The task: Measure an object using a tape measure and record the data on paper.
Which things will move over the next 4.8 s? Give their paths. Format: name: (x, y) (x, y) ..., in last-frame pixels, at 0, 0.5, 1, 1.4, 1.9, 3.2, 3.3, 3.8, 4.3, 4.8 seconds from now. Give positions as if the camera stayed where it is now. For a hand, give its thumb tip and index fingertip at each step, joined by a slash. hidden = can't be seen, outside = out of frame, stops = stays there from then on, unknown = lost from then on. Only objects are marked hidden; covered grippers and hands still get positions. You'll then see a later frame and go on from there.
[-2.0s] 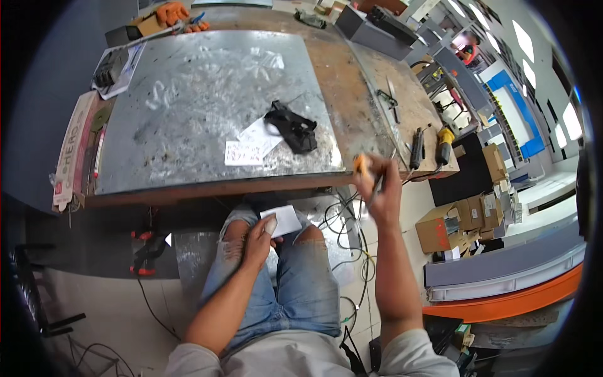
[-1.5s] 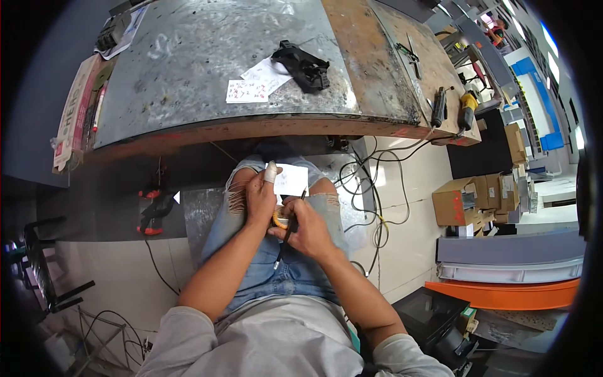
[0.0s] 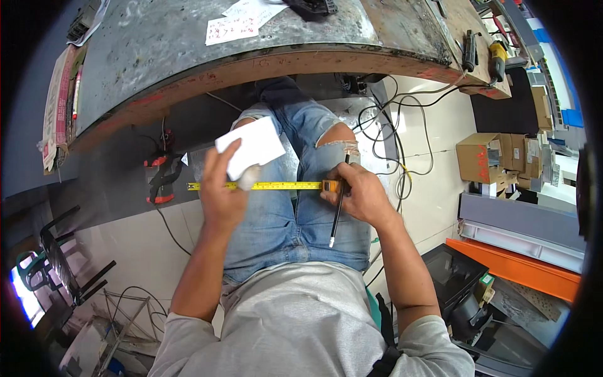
small white note paper: (253, 146) (271, 133) (315, 140) (331, 153) stops
black pencil with white end: (340, 199) (347, 203) (348, 198) (341, 197) (325, 240) (309, 220) stops
left hand: (260, 167)/(241, 141) (271, 151)/(267, 125) (304, 146)/(314, 131) (313, 139)/(329, 147) (303, 145)/(324, 153) (299, 146)/(322, 149) stops
right hand: (326, 198)/(337, 179) (328, 195)/(340, 173) (335, 191)/(340, 171) (334, 191)/(334, 174) (302, 221)/(304, 206) (297, 208)/(299, 201) stops

